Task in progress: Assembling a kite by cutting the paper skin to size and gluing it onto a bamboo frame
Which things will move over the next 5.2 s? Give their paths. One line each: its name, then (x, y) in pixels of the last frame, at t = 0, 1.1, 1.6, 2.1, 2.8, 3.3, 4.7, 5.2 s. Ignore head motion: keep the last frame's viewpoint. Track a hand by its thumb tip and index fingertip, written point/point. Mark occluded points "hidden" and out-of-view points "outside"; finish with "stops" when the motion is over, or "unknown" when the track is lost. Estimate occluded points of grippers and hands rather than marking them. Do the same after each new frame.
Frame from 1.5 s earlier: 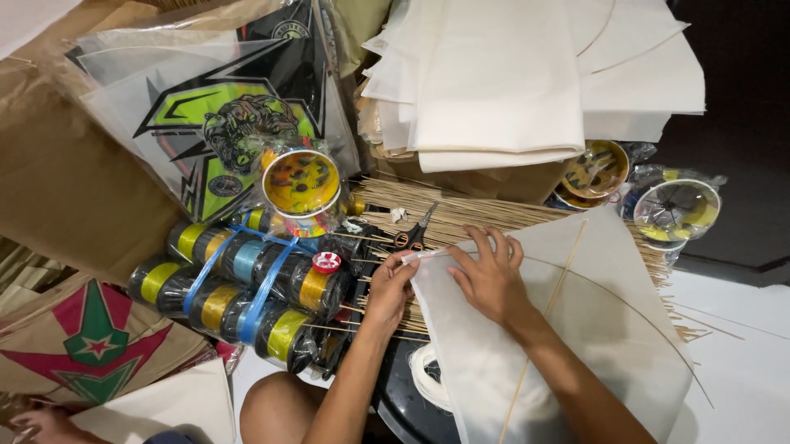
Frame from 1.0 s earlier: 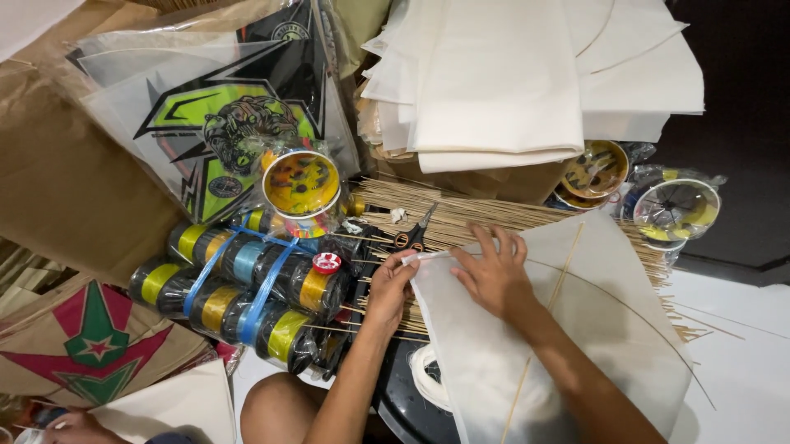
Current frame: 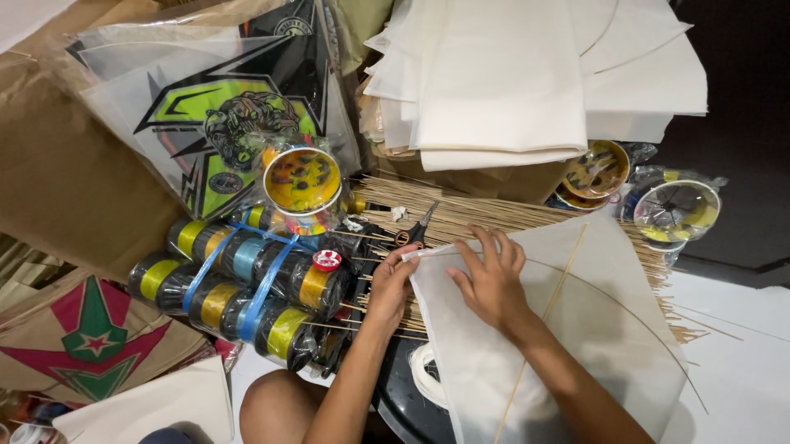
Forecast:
left hand: (418, 261)/(415, 248) (426, 267)/(422, 251) (422, 265)/(419, 249) (420, 262)/(416, 245) (418, 263)/(416, 246) (420, 262)/(418, 241) (426, 270)/(417, 236) (426, 268)/(413, 230)
right hand: (449, 270)/(452, 244) (444, 276)/(445, 249) (446, 274)/(448, 251) (444, 283)/(441, 258) (440, 282)/(440, 256) (436, 290)/(429, 260) (437, 273)/(428, 252) (439, 283)/(427, 260)

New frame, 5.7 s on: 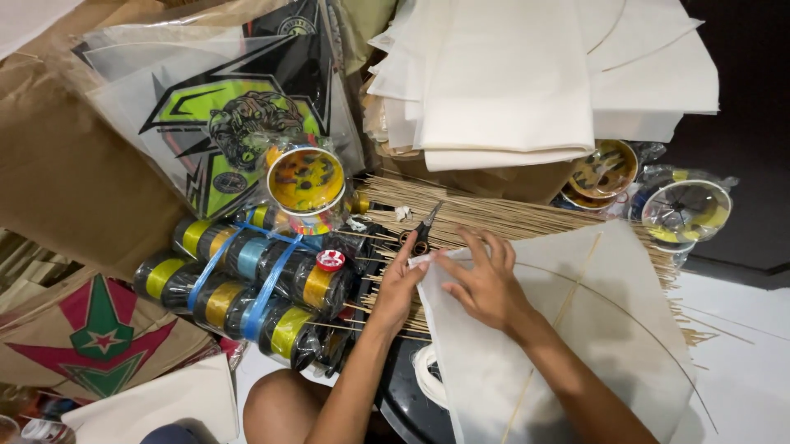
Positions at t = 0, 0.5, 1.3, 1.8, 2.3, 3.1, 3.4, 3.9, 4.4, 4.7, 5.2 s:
small red and white glue jar: (330, 260) (330, 260) (330, 260) (330, 260) (333, 260) (408, 251) (408, 252) (333, 258) stops
left hand: (426, 265)/(413, 229) (424, 261)/(413, 229) (423, 274)/(416, 238) (396, 263)/(395, 247) (344, 269)/(316, 244) (415, 272)/(390, 232) (415, 272)/(391, 233) (344, 268)/(323, 245) (350, 274)/(325, 248) (402, 263)/(393, 241) (430, 271)/(423, 247)
right hand: (442, 284)/(435, 258) (459, 267)/(457, 239) (465, 259)/(463, 259) (463, 253)/(462, 250) (447, 262)/(442, 252) (431, 274)/(421, 254) (430, 276)/(419, 254) (465, 252)/(459, 228) (476, 257)/(466, 241) (476, 261)/(462, 239) (477, 257)/(466, 233)

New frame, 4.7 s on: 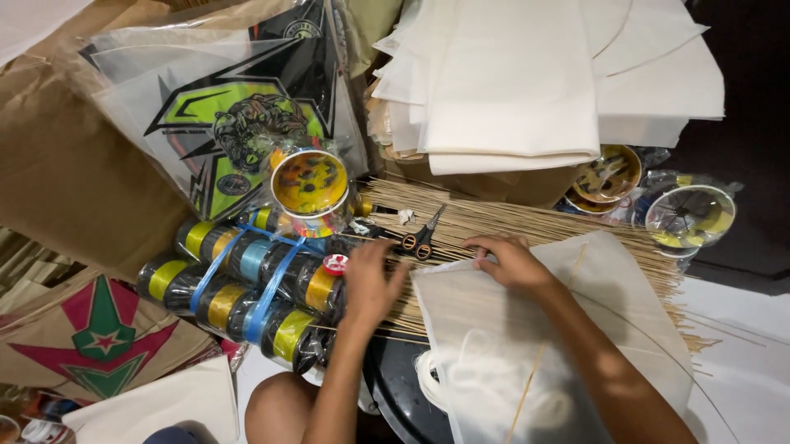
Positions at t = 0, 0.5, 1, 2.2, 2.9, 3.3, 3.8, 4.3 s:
left hand: (405, 265)/(395, 243) (432, 274)/(425, 250) (427, 271)/(419, 243) (453, 272)/(451, 238) (447, 268)/(458, 239) (445, 269)/(457, 232) (442, 269)/(454, 229) (439, 268)/(453, 227)
right hand: (478, 264)/(464, 242) (480, 261)/(468, 236) (483, 260)/(473, 237) (483, 256)/(473, 234) (480, 274)/(468, 252) (470, 277)/(454, 260) (477, 275)/(466, 261) (484, 269)/(471, 239)

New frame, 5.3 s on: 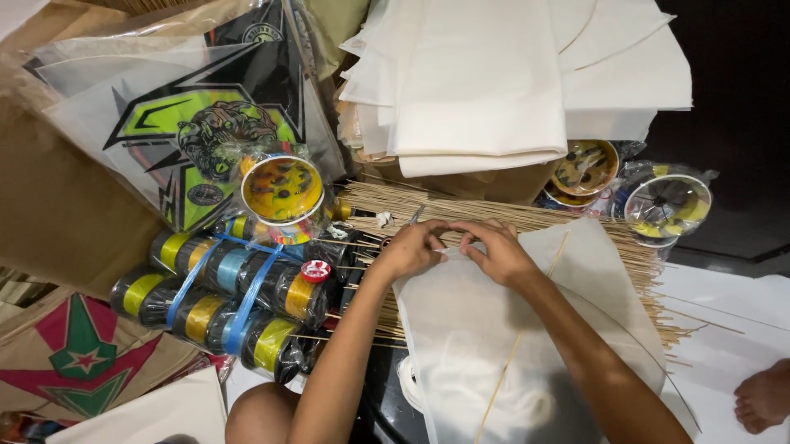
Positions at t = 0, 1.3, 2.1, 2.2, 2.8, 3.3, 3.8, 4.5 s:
right hand: (465, 250)/(453, 226) (478, 266)/(473, 247) (459, 276)/(457, 251) (457, 279)/(451, 253) (462, 273)/(465, 248) (456, 277)/(453, 250) (450, 280)/(443, 252) (449, 281)/(439, 257)

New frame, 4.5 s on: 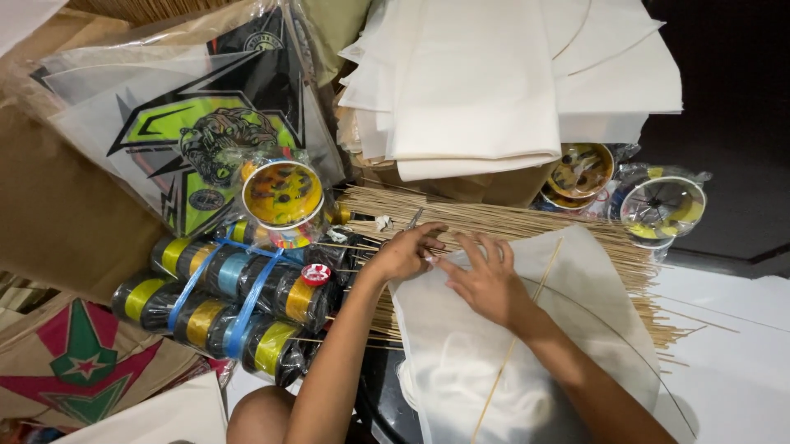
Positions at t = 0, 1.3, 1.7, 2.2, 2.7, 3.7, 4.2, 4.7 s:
left hand: (429, 270)/(445, 226) (430, 273)/(438, 247) (427, 270)/(430, 261) (426, 271)/(429, 262) (423, 271)/(430, 262) (425, 269)/(433, 255) (426, 269)/(436, 253) (424, 272)/(435, 249)
right hand: (448, 282)/(438, 258) (462, 256)/(449, 237) (459, 265)/(445, 245) (453, 274)/(446, 253) (447, 279)/(443, 256) (448, 274)/(445, 248) (446, 280)/(441, 254) (464, 257)/(455, 236)

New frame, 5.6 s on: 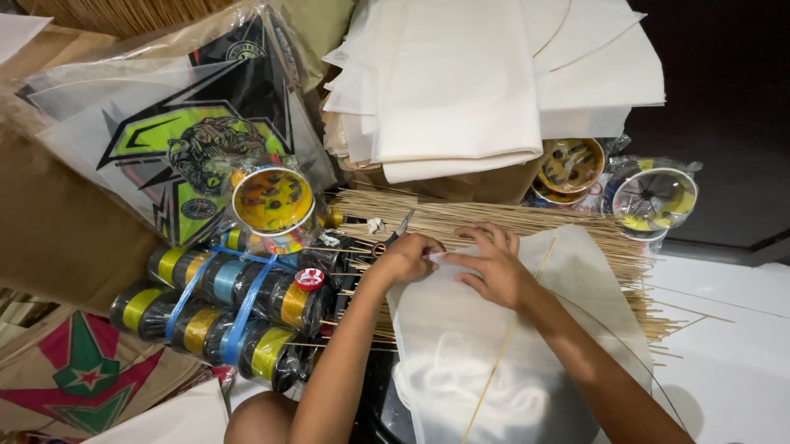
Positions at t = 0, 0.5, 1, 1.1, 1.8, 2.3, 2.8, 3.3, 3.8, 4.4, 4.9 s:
small red and white glue jar: (309, 279) (309, 279) (309, 279) (309, 279) (309, 279) (309, 279) (309, 279) (309, 279) (312, 279) (375, 274) (398, 273)
left hand: (436, 271)/(440, 257) (434, 269)/(439, 258) (433, 270)/(442, 257) (432, 271)/(441, 257) (422, 265)/(428, 260) (419, 266)/(425, 258) (446, 265)/(448, 257) (394, 256)/(388, 243) (328, 292)/(304, 265) (382, 300)/(370, 251) (398, 296)/(395, 243)
right hand: (458, 276)/(445, 259) (459, 276)/(452, 255) (460, 253)/(454, 244) (460, 253)/(455, 248) (464, 251)/(460, 247) (469, 254)/(472, 252) (466, 253)/(465, 251) (447, 253)/(441, 243) (419, 258)/(410, 251) (418, 291)/(410, 270) (421, 294)/(410, 270)

